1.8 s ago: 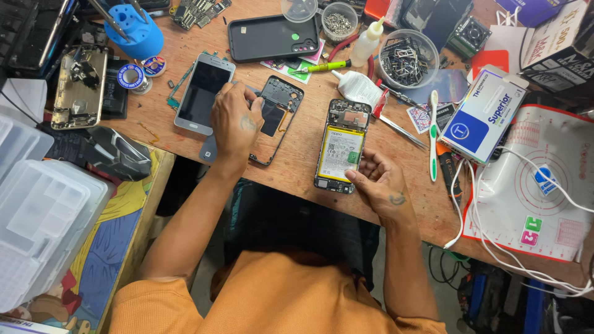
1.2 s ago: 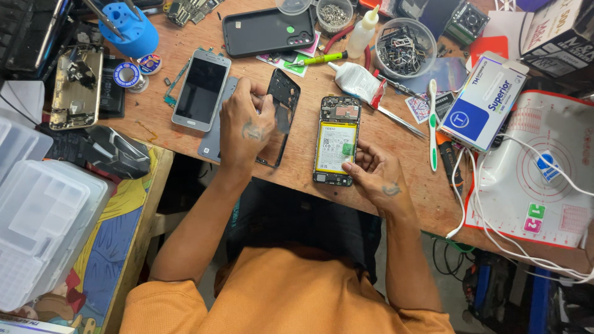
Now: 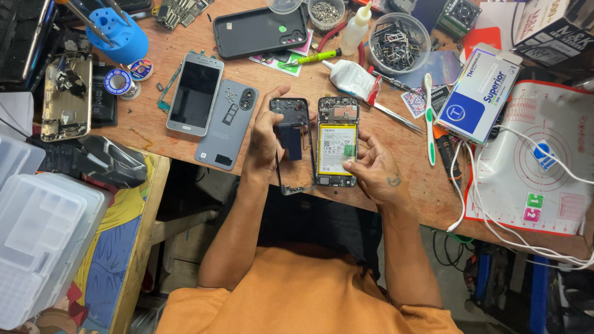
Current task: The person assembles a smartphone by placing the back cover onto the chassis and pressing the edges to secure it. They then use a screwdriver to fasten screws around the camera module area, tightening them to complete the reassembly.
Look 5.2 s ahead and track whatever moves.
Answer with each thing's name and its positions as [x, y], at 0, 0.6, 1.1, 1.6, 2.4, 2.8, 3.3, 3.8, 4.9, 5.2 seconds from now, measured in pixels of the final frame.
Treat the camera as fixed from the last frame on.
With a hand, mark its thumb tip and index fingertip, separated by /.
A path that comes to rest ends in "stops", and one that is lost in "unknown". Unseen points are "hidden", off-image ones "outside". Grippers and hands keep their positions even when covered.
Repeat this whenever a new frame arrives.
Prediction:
black phone midframe housing: [292, 146] [289, 148] [297, 151] [307, 150] [315, 152] stops
left hand: [276, 119]/[286, 93] [267, 108]/[288, 92] [278, 102]/[298, 98] [299, 96]/[310, 98] [307, 103]/[312, 100] [313, 104]/[310, 102] stops
right hand: [344, 163]/[350, 132] [347, 156]/[350, 119] [321, 158]/[356, 124] [324, 160]/[355, 127] [306, 139]/[322, 123] [319, 136]/[332, 124] [320, 139]/[327, 127] [319, 140]/[319, 126] [321, 145]/[317, 131] [350, 135]/[363, 119]

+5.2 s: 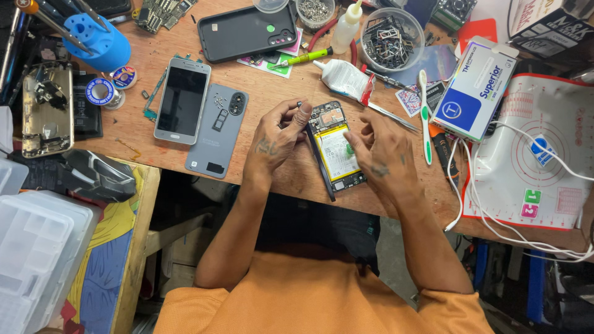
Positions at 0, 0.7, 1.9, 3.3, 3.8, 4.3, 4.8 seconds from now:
smartphone chassis with screen and yellow-edged battery: [336, 147] [336, 146] [338, 146] [325, 150] stops
left hand: [310, 106]/[305, 105] [312, 109]/[307, 105] [305, 108]/[307, 105] [317, 116]/[312, 102] stops
right hand: [348, 137]/[361, 120] [351, 147]/[360, 150] [351, 146]/[351, 137] [325, 164]/[329, 146] [324, 169]/[329, 147] [326, 187]/[332, 158] [324, 189]/[328, 157]

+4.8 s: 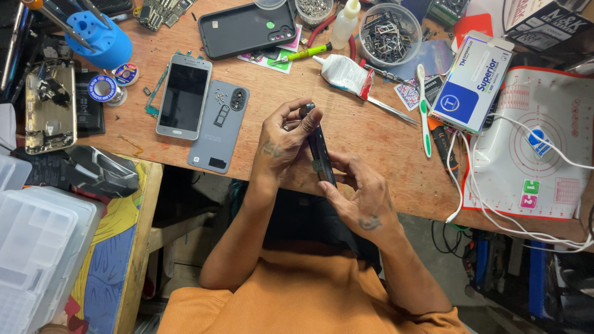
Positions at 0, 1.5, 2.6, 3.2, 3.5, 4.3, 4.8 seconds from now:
black phone midframe housing: [317, 150] [331, 145] [326, 147] [327, 152] [328, 154] [327, 151] [321, 146]
left hand: [319, 113]/[312, 101] [294, 116]/[312, 124] [295, 117]/[312, 124] [299, 119]/[312, 126] [299, 119]/[313, 125] [293, 118]/[306, 123] [285, 115]/[300, 116]
right hand: [322, 183]/[326, 152] [353, 161]/[352, 142] [337, 125]/[345, 130] [335, 113]/[336, 115] [336, 111]/[335, 117] [341, 129]/[338, 126] [339, 147]/[338, 141]

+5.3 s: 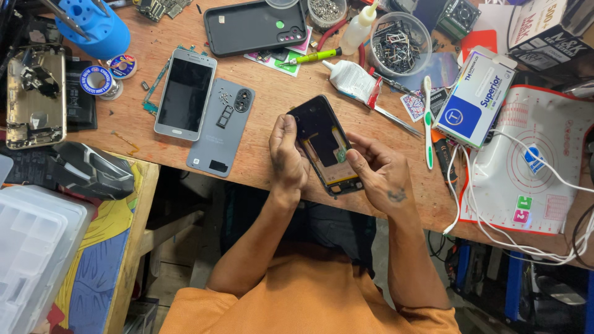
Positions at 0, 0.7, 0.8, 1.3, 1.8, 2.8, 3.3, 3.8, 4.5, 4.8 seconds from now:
black phone midframe housing: [328, 146] [355, 159] [355, 157] [339, 135] [331, 138] [336, 137] [338, 138] [345, 139] [356, 139] [349, 139]
smartphone chassis with screen and yellow-edged battery: [328, 147] [355, 159] [355, 159] [339, 139] [330, 143] [336, 143] [338, 143] [345, 145] [356, 144] [349, 143]
left hand: [287, 115]/[303, 120] [319, 153]/[326, 131] [319, 150]/[325, 136] [307, 136]/[307, 125] [312, 139]/[314, 128] [329, 146]/[319, 125] [332, 141]/[329, 130] [346, 143]/[342, 131] [349, 140]/[344, 132] [370, 143]/[368, 133]
right hand: [350, 153]/[348, 138] [372, 147]/[355, 150] [366, 148]/[353, 155] [404, 99]/[368, 125] [325, 145]/[328, 130] [342, 144]/[344, 129] [342, 144]/[345, 130] [359, 143]/[360, 129] [378, 145]/[378, 133] [380, 141]/[378, 133]

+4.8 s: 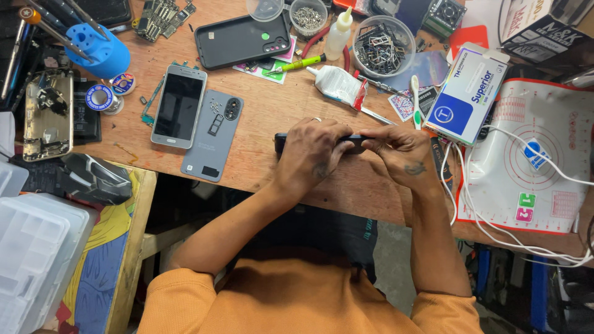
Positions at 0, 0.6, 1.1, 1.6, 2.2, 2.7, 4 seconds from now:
black phone midframe housing: [334, 141] [331, 135] [332, 130] [319, 128] [322, 127] [321, 126] [325, 121]
smartphone chassis with screen and yellow-edged battery: [334, 145] [331, 139] [331, 135] [318, 133] [321, 132] [320, 131] [324, 125]
left hand: [352, 144]/[350, 134] [345, 135]/[348, 126] [314, 128]/[314, 118] [327, 131]/[317, 112] [331, 120]/[327, 105] [330, 118]/[325, 101] [317, 100]/[320, 88]
right hand: [367, 142]/[364, 133] [370, 139]/[372, 113] [363, 139]/[367, 115] [350, 135]/[353, 118] [350, 130]/[354, 113] [347, 125]/[352, 109] [330, 109]/[334, 91]

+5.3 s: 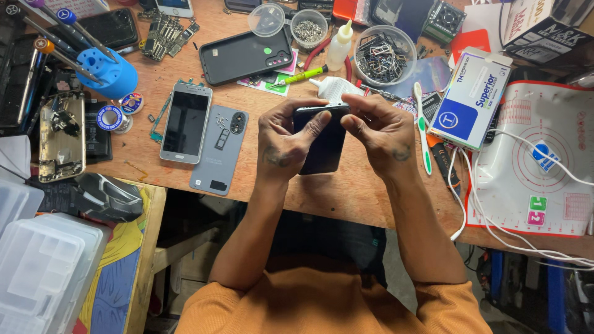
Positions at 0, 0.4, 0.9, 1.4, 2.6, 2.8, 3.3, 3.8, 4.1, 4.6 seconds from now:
black phone midframe housing: [321, 136] [326, 139] [324, 148] [323, 148] [329, 148] [324, 147] [329, 157] [329, 154] [329, 147] [346, 134]
smartphone chassis with screen and yellow-edged battery: [321, 140] [326, 143] [323, 152] [322, 152] [329, 153] [324, 152] [329, 161] [329, 157] [329, 148] [346, 134]
left hand: [329, 115]/[326, 103] [309, 122]/[306, 113] [320, 138]/[320, 124] [312, 136]/[312, 125] [296, 141]/[291, 125] [289, 139]/[285, 127] [310, 157]/[305, 139] [305, 154]/[303, 139] [294, 147]/[301, 134] [315, 162]/[322, 160]
right hand: [344, 121]/[347, 101] [340, 135]/[339, 123] [335, 150]/[336, 136] [329, 150]/[330, 129] [346, 162]/[353, 133] [352, 158]/[356, 142] [361, 165]/[366, 150] [364, 158]/[368, 138] [356, 149]/[359, 131] [375, 131]/[373, 119]

